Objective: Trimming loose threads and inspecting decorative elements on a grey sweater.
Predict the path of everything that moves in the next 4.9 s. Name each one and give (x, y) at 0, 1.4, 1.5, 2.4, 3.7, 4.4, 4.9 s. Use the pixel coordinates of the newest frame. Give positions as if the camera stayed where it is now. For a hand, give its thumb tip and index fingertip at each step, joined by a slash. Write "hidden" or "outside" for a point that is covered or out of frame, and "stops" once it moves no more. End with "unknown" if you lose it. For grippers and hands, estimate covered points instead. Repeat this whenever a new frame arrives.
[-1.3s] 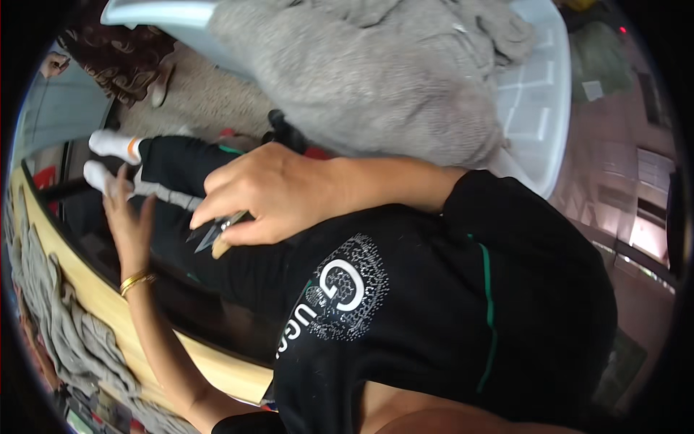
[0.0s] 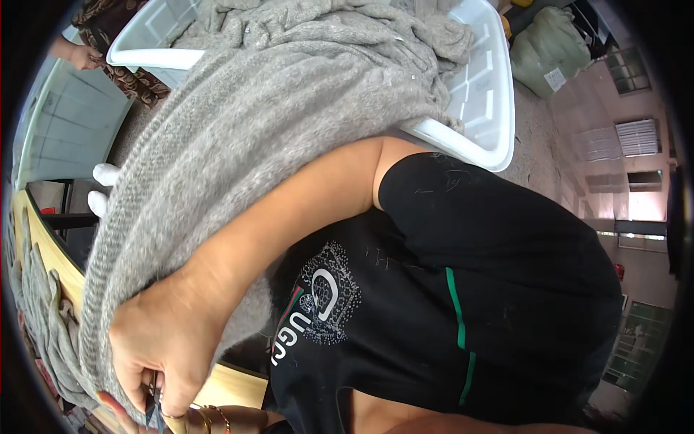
black thread snips: (154, 401) hidden hidden outside hidden hidden hidden
grey knit sweater: (244, 152) (292, 115) (283, 119) (306, 104) (306, 104) (306, 104) hidden
grey sweater with jeweled buttons: hidden (308, 5) (304, 6) (356, 1) hidden (223, 21) (240, 39)
left hand: (138, 413)/(101, 384) (223, 216)/(224, 205) (225, 207)/(226, 198) (219, 193)/(224, 189) (160, 14)/(127, 4) (122, 171)/(115, 133) (170, 113)/(176, 116)
right hand: (181, 414)/(157, 406) (321, 15)/(330, 5) (320, 12)/(329, 6) outside unknown

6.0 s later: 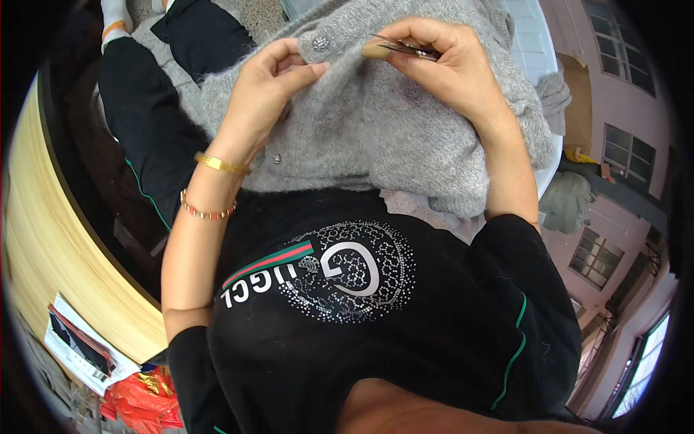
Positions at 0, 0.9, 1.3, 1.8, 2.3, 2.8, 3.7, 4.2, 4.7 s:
black thread snips: (410, 48) hidden hidden hidden hidden hidden hidden (346, 77) (339, 75)
grey sweater with jeweled buttons: (380, 114) (387, 121) (392, 120) (384, 122) (391, 120) (388, 120) (386, 123) (366, 146) (364, 148)
left hand: (325, 70)/(323, 57) (294, 51)/(318, 46) (291, 57)/(322, 44) (295, 63)/(319, 49) (310, 91)/(325, 36) (303, 84)/(327, 51) (286, 61)/(293, 50) (271, 58)/(273, 43) (253, 61)/(265, 45)
right hand: (390, 54)/(375, 42) (385, 9)/(375, 25) outside/(417, 24) outside outside (519, 0)/(519, 6) outside (340, 117)/(312, 64) (335, 115)/(305, 68)

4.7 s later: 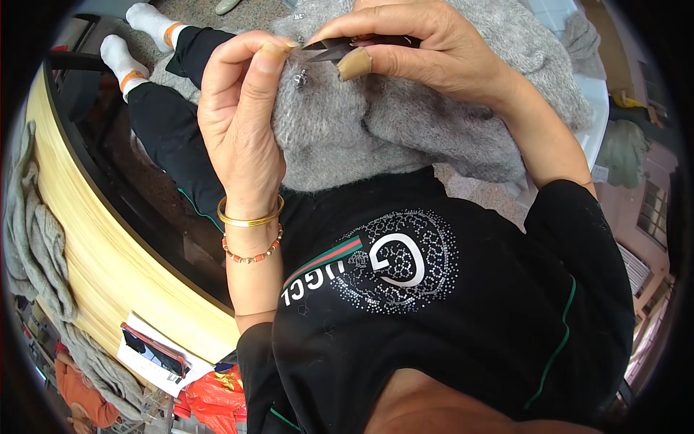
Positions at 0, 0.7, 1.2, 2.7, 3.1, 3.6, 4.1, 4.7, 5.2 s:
black thread snips: (352, 47) (350, 64) (343, 79) outside (364, 2) (368, 10) hidden outside hidden
grey sweater with jeweled buttons: (401, 114) (398, 124) (397, 119) (396, 93) (400, 94) (401, 90) (515, 75) (487, 116) (564, 108)
left hand: (264, 57)/(270, 40) (276, 59)/(291, 44) (254, 49)/(275, 42) (286, 57)/(303, 48) (308, 66)/(323, 56) (272, 60)/(280, 38) (487, 325)/(498, 311) (522, 345)/(538, 331) outside
right hand: (361, 87)/(317, 49) (353, 93)/(320, 68) (364, 88)/(326, 72) (380, 25)/outside (379, 36)/outside (376, 30)/outside outside outside unknown

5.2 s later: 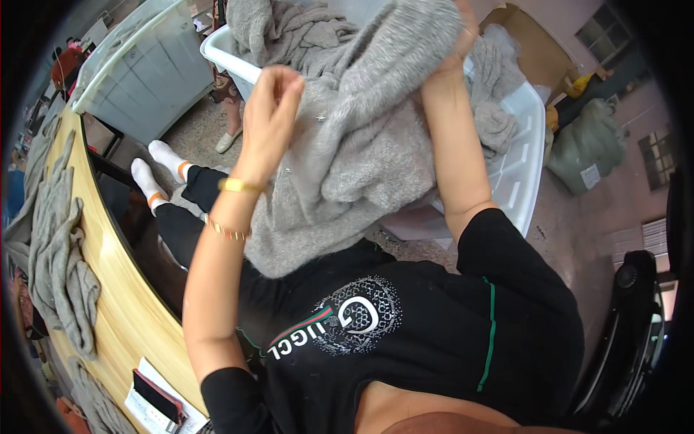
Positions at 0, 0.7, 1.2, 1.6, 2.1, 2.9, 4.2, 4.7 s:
black thread snips: hidden hidden hidden hidden hidden (236, 92) (227, 110) (436, 57)
grey sweater with jeweled buttons: (358, 136) (400, 108) (96, 359) hidden (108, 285) (151, 377) (113, 282) (102, 274)
left hand: (307, 89)/(301, 75) (340, 40)/(342, 46) (27, 245)/(27, 204) (145, 316)/(122, 243) unknown
right hand: outside (519, 44)/(494, 33) (301, 47)/(261, 63) (40, 119)/(30, 149) (79, 71)/(77, 86) (229, 108)/(229, 111) (191, 110)/(207, 122) (414, 58)/(424, 63)

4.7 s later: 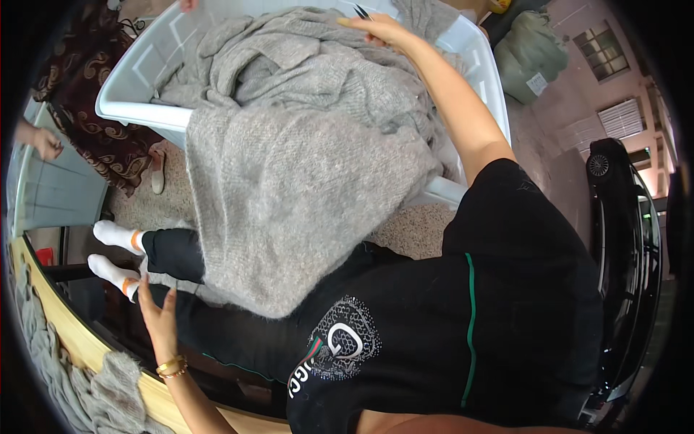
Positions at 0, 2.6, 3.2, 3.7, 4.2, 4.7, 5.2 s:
black thread snips: (363, 15) hidden hidden hidden hidden hidden (180, 302)
grey sweater with jeweled buttons: (325, 65) (237, 267) (242, 295) (241, 271) (246, 265) (222, 302) (235, 322)
left hand: (169, 290)/(145, 271) (181, 329)/(186, 309) (140, 324)/(152, 294) (182, 291)/(164, 266) (238, 230)/(232, 226) (171, 334)/(146, 309) (205, 356)/(179, 338)

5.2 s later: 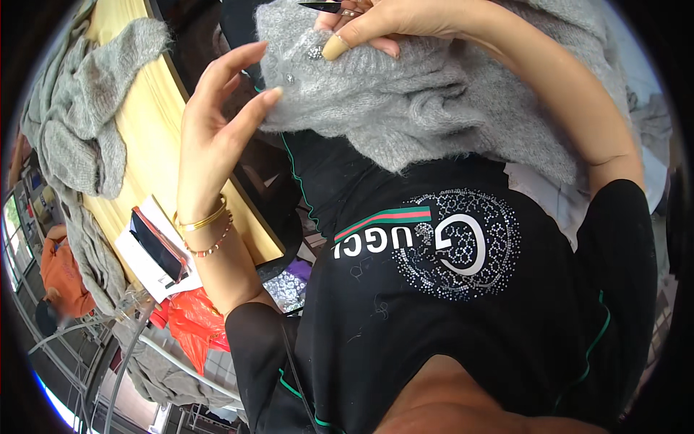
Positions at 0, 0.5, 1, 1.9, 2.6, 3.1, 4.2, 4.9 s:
black thread snips: (331, 8) (350, 3) hidden hidden hidden outside (320, 32) (322, 38)
grey sweater with jeweled buttons: (363, 92) (374, 86) (379, 58) (359, 62) (364, 59) (367, 72) (372, 74) (376, 80)
left hand: (269, 95)/(261, 49) (297, 61)/(302, 34) (239, 30)/(261, 14) (288, 61)/(271, 18) (262, 38)/(257, 30) (259, 34)/(256, 23) (255, 44)/(244, 31) (264, 53)/(248, 35)
right hand: (337, 53)/(342, 46) (347, 43)/(325, 27) outside outside outside (346, 9)/outside (350, 30)/(323, 36) (353, 45)/(323, 50)

